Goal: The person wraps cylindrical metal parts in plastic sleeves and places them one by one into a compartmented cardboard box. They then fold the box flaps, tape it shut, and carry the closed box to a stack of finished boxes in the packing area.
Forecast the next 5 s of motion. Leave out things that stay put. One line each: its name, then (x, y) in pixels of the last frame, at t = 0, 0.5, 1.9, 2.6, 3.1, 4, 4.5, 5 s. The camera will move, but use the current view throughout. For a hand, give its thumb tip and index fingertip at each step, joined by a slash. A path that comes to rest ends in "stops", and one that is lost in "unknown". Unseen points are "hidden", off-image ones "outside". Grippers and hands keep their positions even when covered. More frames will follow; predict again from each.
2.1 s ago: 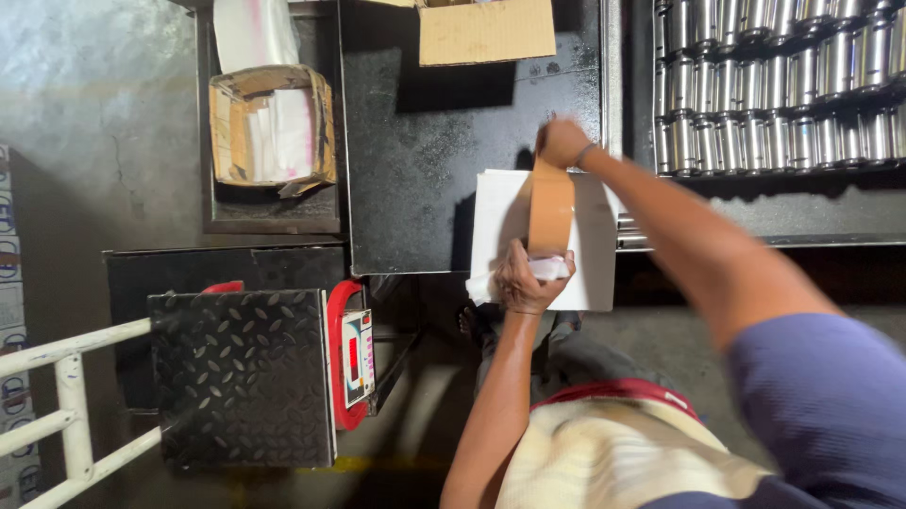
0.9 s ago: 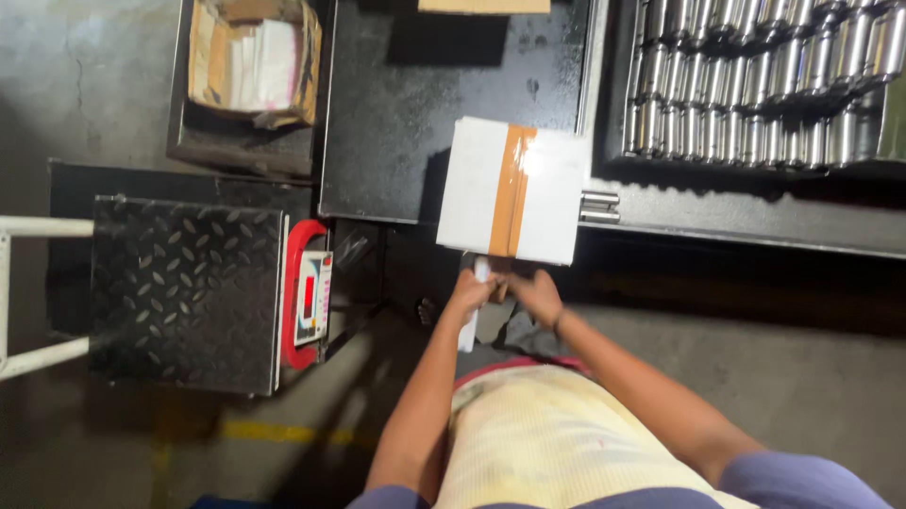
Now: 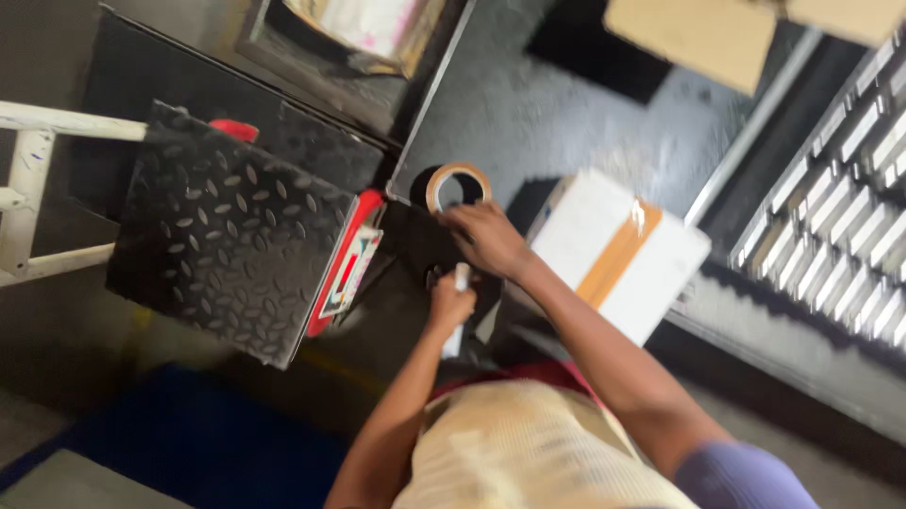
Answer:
white cardboard box with blue logo: (609, 266) (609, 276) (258, 232) outside outside outside outside outside
bundle of plastic sleeves: (457, 308) (526, 309) (207, 249) (593, 471) outside outside outside outside
left hand: (476, 281)/(481, 274) (537, 322)/(540, 316) (219, 241)/(228, 234) (582, 470)/(581, 451) outside outside outside outside
right hand: (457, 240)/(445, 225) (707, 200)/(676, 203) (295, 52)/(271, 68) (451, 468)/(461, 472) outside outside outside outside

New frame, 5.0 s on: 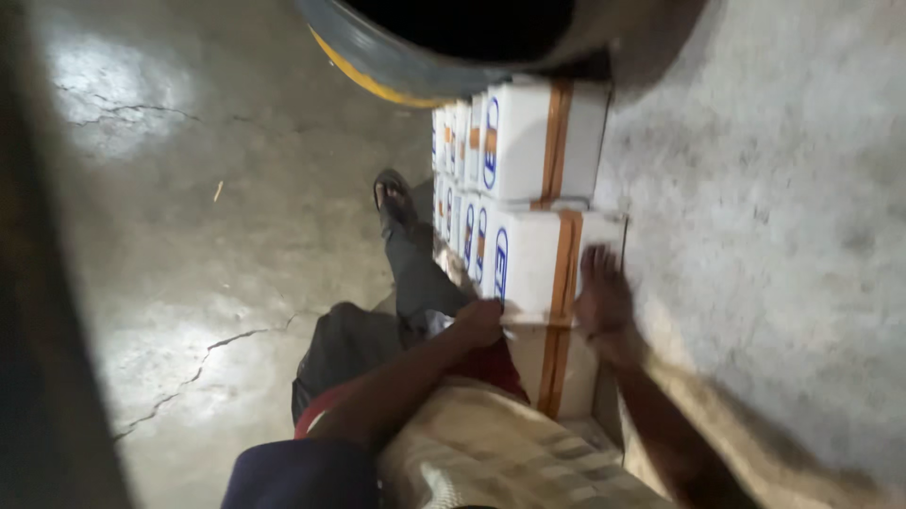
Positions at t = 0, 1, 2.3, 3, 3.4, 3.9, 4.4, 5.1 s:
bundle of plastic sleeves: (249, 434) outside outside outside outside outside outside outside
left hand: (501, 310)/(504, 300) outside outside outside outside outside outside outside
right hand: (584, 263)/(594, 233) outside outside outside outside outside outside outside

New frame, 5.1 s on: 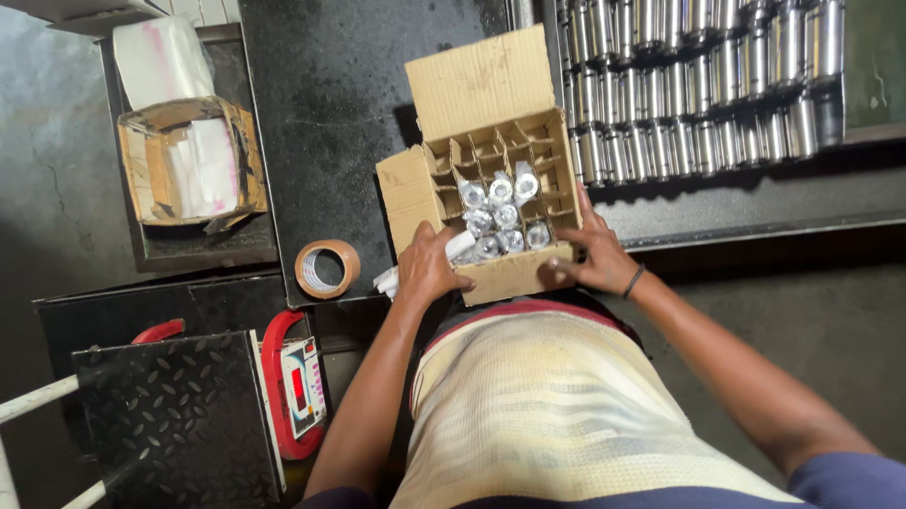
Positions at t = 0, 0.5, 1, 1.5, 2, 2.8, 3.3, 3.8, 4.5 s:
bundle of plastic sleeves: (428, 262) (428, 244) (495, 251) (506, 218) (544, 217) (446, 304) (490, 255) (505, 214) (483, 272)
clear plastic sleeve: hidden hidden (530, 215) (562, 226) (592, 212) (454, 223) (456, 232) stops
cylindrical metal part: hidden hidden hidden hidden (642, 219) (454, 223) (456, 232) stops
clear plastic sleeve: hidden hidden hidden hidden hidden hidden (549, 224) (559, 207) (528, 252)
left hand: (471, 286)/(451, 235) (465, 239)/(451, 224) (494, 215)/(505, 211) (528, 222)/(519, 218) (562, 213)/(557, 214) (434, 275)/(445, 264) (505, 210)/(507, 208) (536, 210)/(523, 222) (485, 226)/(489, 232)
right hand: (550, 259)/(556, 235) (555, 230)/(563, 232) (541, 201)/(539, 200) (647, 195)/(686, 158) (667, 208)/(645, 223) (461, 214)/(450, 201) (551, 198)/(556, 198) (751, 78)/(809, 55) (551, 249)/(535, 233)

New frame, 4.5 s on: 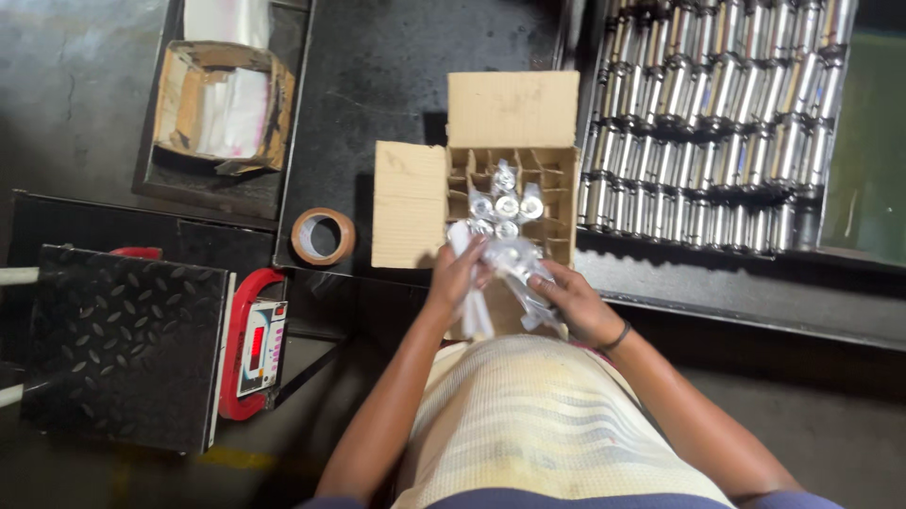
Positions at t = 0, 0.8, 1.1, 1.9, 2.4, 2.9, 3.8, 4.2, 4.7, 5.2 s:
bundle of plastic sleeves: (469, 283) (451, 285) (467, 262) (503, 229) (510, 234) (531, 234) (505, 274) (445, 286) (413, 305) (440, 270)
clear plastic sleeve: (518, 271) (489, 189) (482, 183) stops
cylindrical metal part: (529, 271) (489, 189) (482, 183) stops
clear plastic sleeve: hidden hidden hidden (542, 226) (554, 235) (573, 239) (457, 265) (491, 270) (452, 211) (457, 209)
cylindrical metal part: hidden hidden hidden hidden hidden (768, 147) (485, 265) (484, 259) (452, 211) (457, 209)
left hand: (483, 240)/(485, 247) (457, 257)/(472, 251) (463, 234)/(475, 223) (526, 241)/(533, 237) (519, 244)/(515, 235) (544, 239)/(535, 238) (514, 271)/(513, 280) (455, 250)/(455, 253) (412, 261)/(415, 269) (433, 245)/(441, 233)
right hand: (539, 277)/(528, 260) (486, 169)/(497, 157) (488, 264)/(499, 244) (617, 244)/(615, 204) (676, 193)/(720, 173) (746, 160)/(770, 178) (509, 277)/(496, 281) (497, 253)/(479, 250) (454, 228)/(452, 210) (452, 261)/(453, 246)

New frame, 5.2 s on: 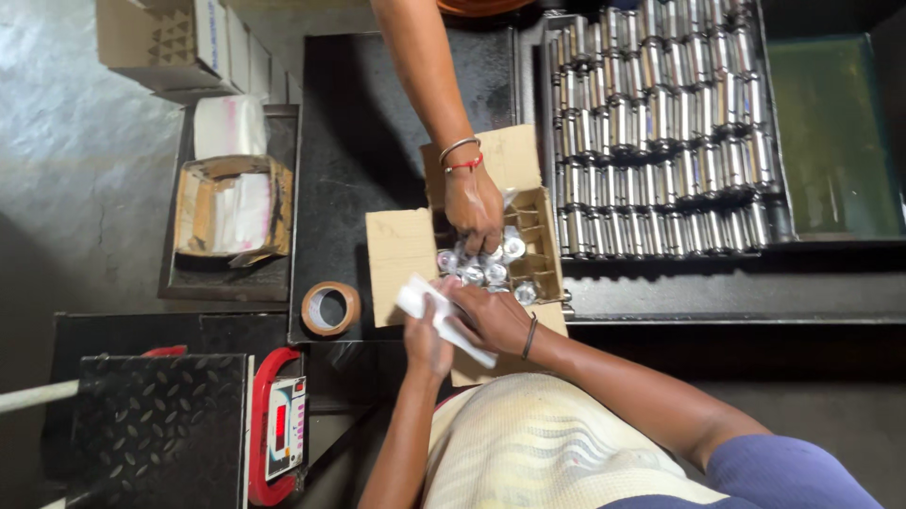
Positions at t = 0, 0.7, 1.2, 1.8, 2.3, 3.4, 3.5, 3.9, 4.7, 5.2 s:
bundle of plastic sleeves: (444, 321) (482, 276) (503, 276) (466, 317) (421, 358) (501, 283) (484, 277) (492, 275) (457, 337) (481, 314)
clear plastic sleeve: hidden (529, 281) (538, 278) (497, 312) (445, 246) stops
cylindrical metal part: hidden hidden (555, 275) (495, 291) (445, 246) stops
clear plastic sleeve: hidden hidden hidden hidden hidden (534, 291) (498, 269) (516, 269) (505, 274) (520, 272)
cylindrical metal part: hidden hidden hidden hidden hidden hidden hidden (605, 214) (505, 274) (520, 272)
left hand: (433, 298)/(440, 286) (500, 274)/(494, 277) (523, 274)/(520, 266) (482, 304)/(488, 301) (414, 313)/(421, 323) (521, 288)/(517, 290) (502, 280)/(494, 291) (510, 267)/(505, 271) (459, 298)/(462, 306) (481, 288)/(485, 276)
right hand: (453, 310)/(452, 296) (664, 204)/(705, 185) (580, 282)/(575, 293) (517, 294)/(491, 290) (444, 244)/(438, 231) (541, 286)/(537, 255) (582, 256)/(597, 219) (623, 231)/(607, 232) (520, 282)/(522, 267) (491, 302)/(498, 284)

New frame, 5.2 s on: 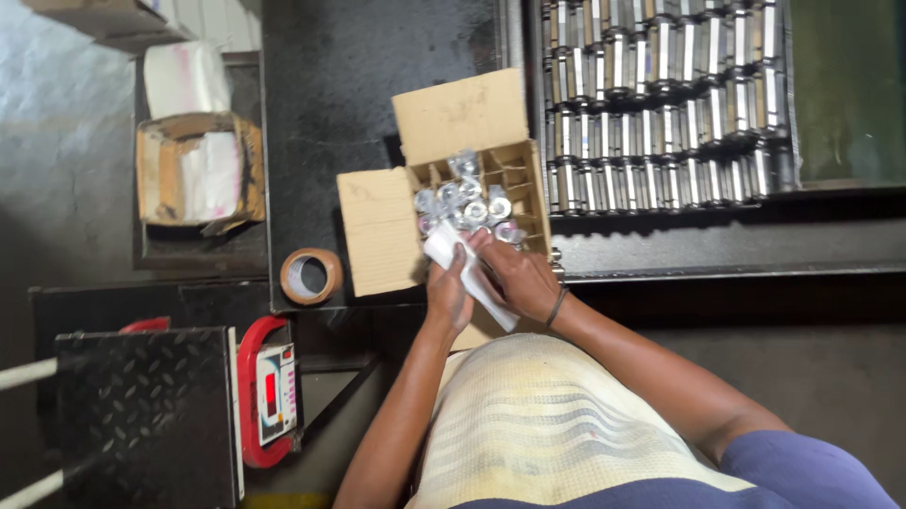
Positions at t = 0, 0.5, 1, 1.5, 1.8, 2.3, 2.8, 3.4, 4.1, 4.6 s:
bundle of plastic sleeves: (469, 276) (498, 244) (492, 242) (452, 274) (417, 287) (420, 288) (435, 294) (470, 269) (476, 268) (465, 241)
clear plastic sleeve: hidden (544, 240) (533, 228) (493, 252) (491, 178) (501, 178) (507, 181) (520, 184) stops
cylindrical metal part: hidden hidden (600, 166) (495, 241) (510, 190) (504, 183) (507, 181) (520, 184) stops
left hand: (468, 249)/(471, 236) (518, 246)/(511, 246) (514, 236)/(506, 241) (446, 231)/(450, 235) (411, 240)/(417, 253) (416, 245)/(421, 255) (432, 253)/(436, 252) (462, 238)/(471, 222) (465, 231)/(476, 218) (494, 221)/(490, 229)
right hand: (477, 265)/(485, 245) (542, 252)/(550, 204) (625, 161)/(602, 181) (506, 248)/(493, 247) (503, 205)/(511, 183) (507, 197)/(514, 185) (512, 185)/(506, 187) (564, 175)/(571, 135) (576, 148)/(566, 111) (550, 235)/(556, 224)

